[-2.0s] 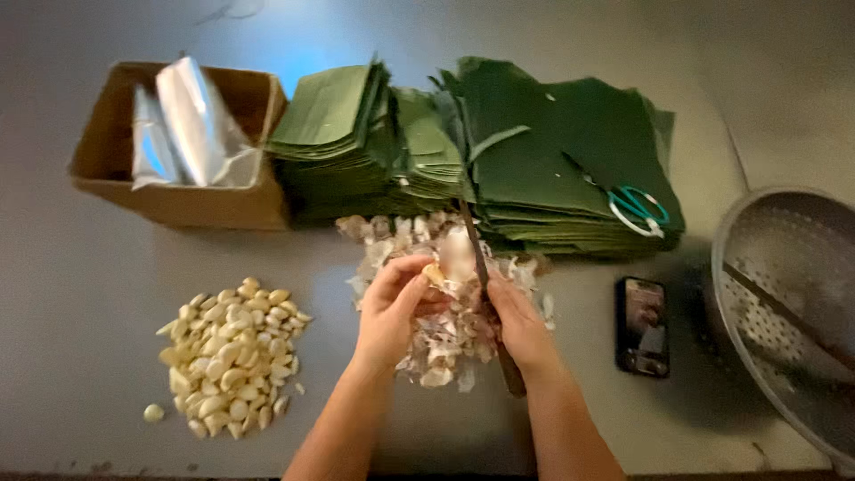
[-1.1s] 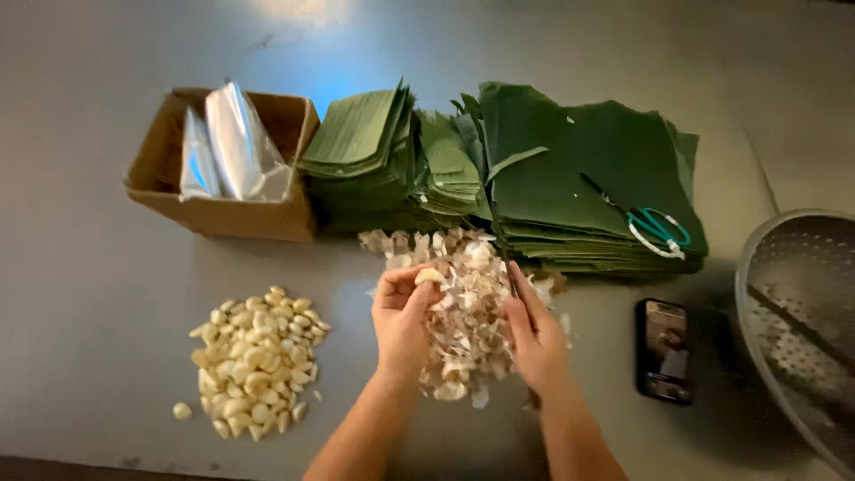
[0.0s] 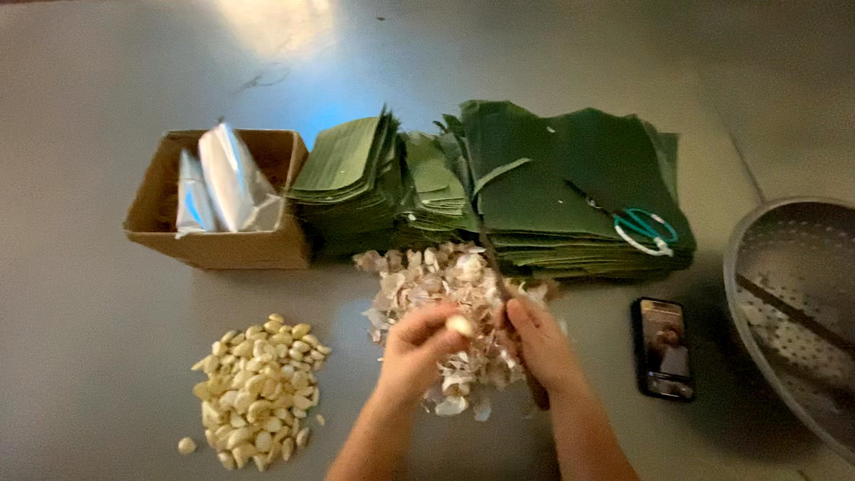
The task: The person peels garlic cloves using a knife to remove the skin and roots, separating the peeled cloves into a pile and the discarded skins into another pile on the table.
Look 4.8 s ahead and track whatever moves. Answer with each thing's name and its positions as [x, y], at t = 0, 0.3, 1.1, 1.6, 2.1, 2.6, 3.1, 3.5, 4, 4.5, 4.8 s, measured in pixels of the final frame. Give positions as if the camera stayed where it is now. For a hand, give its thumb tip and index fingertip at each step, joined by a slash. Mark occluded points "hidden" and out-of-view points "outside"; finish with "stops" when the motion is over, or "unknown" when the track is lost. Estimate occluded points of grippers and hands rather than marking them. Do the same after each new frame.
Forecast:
knife: [512, 318] [500, 325] [483, 336] [505, 324] [478, 344] [465, 345] [465, 341] [499, 324] [477, 341] [503, 321] [505, 320]
garlic clove: [460, 325] [441, 305] [451, 309] [438, 319] [442, 323] [445, 310] [440, 321] [442, 318] [447, 311] [450, 303] [428, 314]
left hand: [457, 331]/[459, 314] [433, 303]/[437, 292] [443, 310]/[448, 304] [442, 318]/[443, 295] [439, 323]/[439, 314] [434, 315]/[437, 298] [443, 322]/[440, 314] [443, 330]/[421, 280] [449, 325]/[449, 309] [448, 313]/[450, 293] [450, 313]/[445, 297]
right hand: [509, 300]/[496, 320] [487, 320]/[469, 321] [493, 334]/[463, 333] [508, 326]/[499, 292] [480, 348]/[459, 316] [473, 357]/[474, 305] [467, 351]/[460, 310] [497, 317]/[490, 287] [482, 338]/[461, 310] [499, 317]/[493, 289] [501, 317]/[495, 282]

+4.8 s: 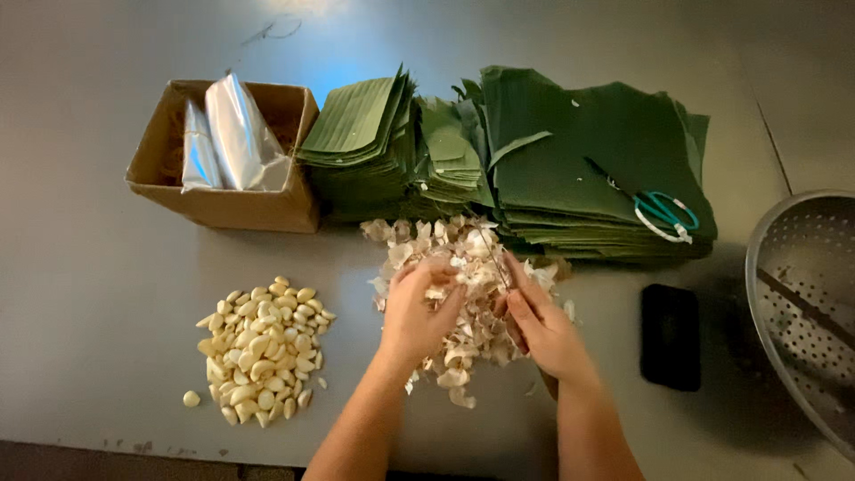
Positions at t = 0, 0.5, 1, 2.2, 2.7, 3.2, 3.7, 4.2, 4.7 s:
knife: [516, 299] [595, 270] [577, 271] [574, 278] [528, 306] [508, 311] [502, 310] [537, 297] [531, 301]
garlic bulb: [453, 377] [453, 377] [453, 377] [471, 366] [521, 331] [499, 311] [484, 309] [499, 291] [484, 290]
left hand: [460, 289]/[456, 272] [362, 297]/[354, 291] [281, 342]/[267, 319] [467, 370]/[487, 346] [496, 319]/[506, 281] [486, 311]/[487, 297] [472, 301]/[483, 300] [458, 284]/[473, 280] [456, 288]/[455, 252]
right hand: [512, 295]/[508, 260] [608, 261]/[575, 237] [570, 271]/[558, 246] [565, 281]/[554, 253] [508, 321]/[502, 300] [496, 318]/[495, 312] [490, 321]/[495, 309] [523, 300]/[517, 289] [509, 309]/[509, 288]

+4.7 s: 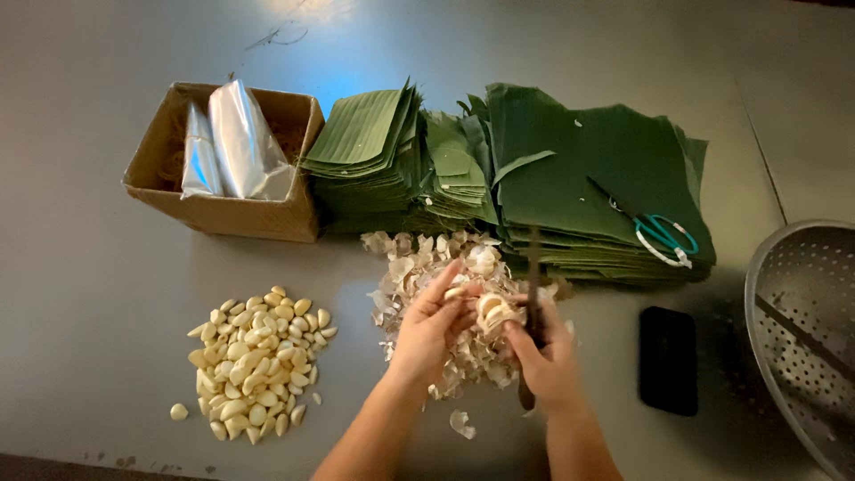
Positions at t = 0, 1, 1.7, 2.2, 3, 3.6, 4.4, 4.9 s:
knife: [533, 318] [506, 321] [498, 340] [493, 345] [493, 338] [501, 336] [498, 342] [486, 345]
garlic bulb: [496, 313] [460, 380] stops
small garlic clove: [456, 291] [465, 297] [474, 310] [471, 307] [461, 305] [466, 308] [476, 307] [464, 306]
left hand: [457, 303]/[456, 266] [460, 302]/[466, 292] [470, 314]/[473, 318] [462, 314]/[466, 311] [457, 310]/[461, 299] [462, 313]/[467, 305] [474, 312]/[467, 299] [463, 310]/[468, 306]
right hand: [511, 326]/[511, 304] [508, 328]/[489, 300] [507, 335]/[482, 344] [493, 344]/[478, 310] [504, 347]/[487, 307] [513, 342]/[490, 316] [508, 327]/[483, 331] [491, 346]/[486, 304]

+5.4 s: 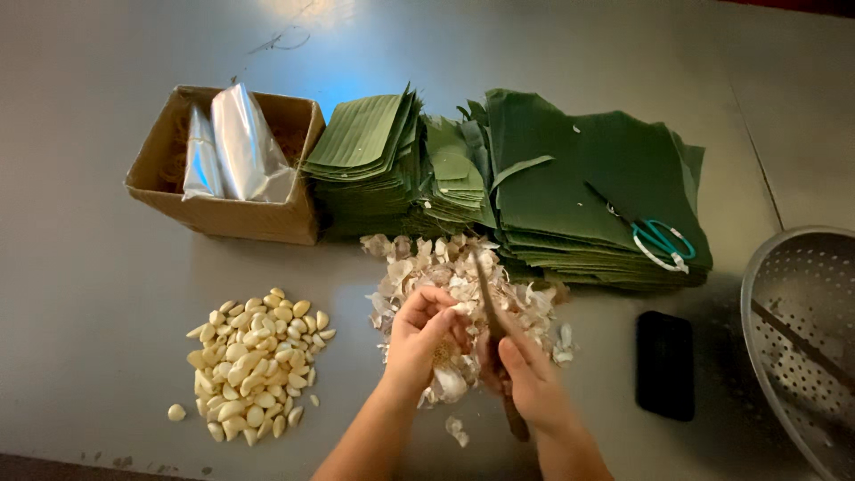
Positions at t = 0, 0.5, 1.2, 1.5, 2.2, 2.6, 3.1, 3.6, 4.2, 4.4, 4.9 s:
knife: [497, 341] [488, 340] [511, 336] [507, 340] [512, 333] [512, 334] [527, 325] [529, 331] [529, 332] [520, 332] [520, 334]
garlic bulb: [450, 382] hidden hidden hidden hidden [489, 335] [504, 324] [503, 335] [509, 328] [496, 321] [487, 328]
left hand: [452, 311]/[453, 305] [462, 313]/[464, 312] [375, 325]/[373, 317] [265, 363]/[262, 359] [472, 428]/[475, 399] [466, 305]/[471, 286] [493, 337]/[487, 310] [483, 339]/[485, 318] [499, 343]/[496, 318] [489, 317]/[482, 314] [485, 317]/[483, 338]
right hand: [506, 341]/[481, 312] [492, 349]/[479, 309] [518, 322]/[506, 284] [512, 321]/[490, 354] [514, 323]/[492, 301] [485, 353]/[490, 301] [504, 326]/[504, 313] [504, 341]/[501, 329] [507, 331]/[500, 327] [500, 327]/[501, 314] [496, 341]/[487, 330]

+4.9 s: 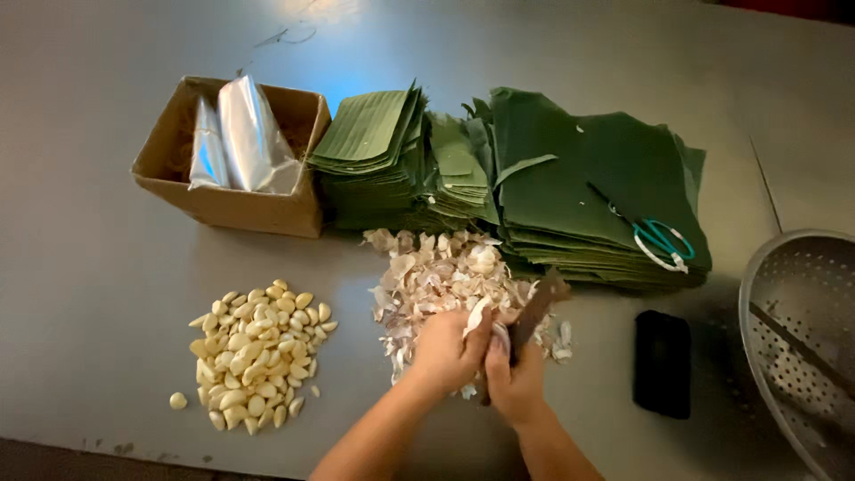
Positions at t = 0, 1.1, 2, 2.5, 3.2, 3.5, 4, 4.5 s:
knife: [521, 334] [539, 318] [514, 335] [524, 337] [508, 351] [476, 342] [543, 333] [521, 365]
garlic bulb: [489, 327] [515, 316] [485, 323] [490, 322] [489, 325] [479, 319] [504, 325] [507, 346]
left hand: [486, 316]/[484, 337] [501, 349]/[498, 312] [478, 337]/[471, 301] [483, 332]/[489, 301] [479, 324]/[497, 303] [478, 322]/[491, 306] [492, 325]/[501, 317] [491, 327]/[500, 338]
right hand: [497, 340]/[488, 329] [533, 311]/[520, 303] [489, 333]/[486, 306] [496, 331]/[493, 303] [481, 344]/[488, 310] [479, 351]/[486, 309] [527, 333]/[503, 314] [504, 356]/[505, 337]

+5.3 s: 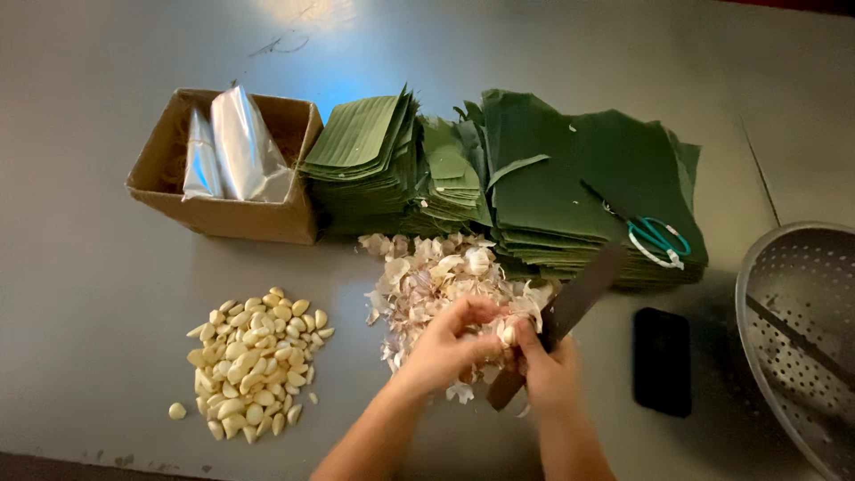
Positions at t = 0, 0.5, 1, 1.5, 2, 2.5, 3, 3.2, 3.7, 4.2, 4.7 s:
knife: [554, 323] [551, 323] [529, 323] [543, 320] [536, 318] [531, 324] [542, 320] [527, 322] [514, 338] [529, 335] [537, 322]
garlic bulb: [509, 331] [497, 335] [501, 314] [500, 317] [506, 316] [498, 315] [511, 329] [501, 319] [484, 330] [487, 319] [508, 316]
garlic chunk with skin: hidden hidden [474, 314] [442, 294] [407, 312] [367, 332] stops
unpeeled garlic clove: hidden hidden hidden hidden hidden hidden hidden hidden hidden [484, 316] [461, 302]
left hand: [498, 334]/[494, 318] [487, 347]/[495, 321] [467, 323]/[468, 298] [446, 301]/[451, 293] [373, 285]/[366, 280] [480, 322]/[485, 301] [456, 305]/[465, 287] [478, 325]/[489, 297] [470, 314]/[481, 319] [489, 333]/[495, 315] [472, 313]/[472, 299]
right hand: [523, 318]/[512, 329] [521, 318]/[512, 350] [504, 325]/[498, 304] [512, 318]/[498, 313] [514, 320]/[504, 307] [500, 326]/[493, 312] [523, 318]/[499, 322] [513, 323]/[495, 319] [490, 341]/[477, 327] [500, 326]/[495, 308] [516, 318]/[510, 295]

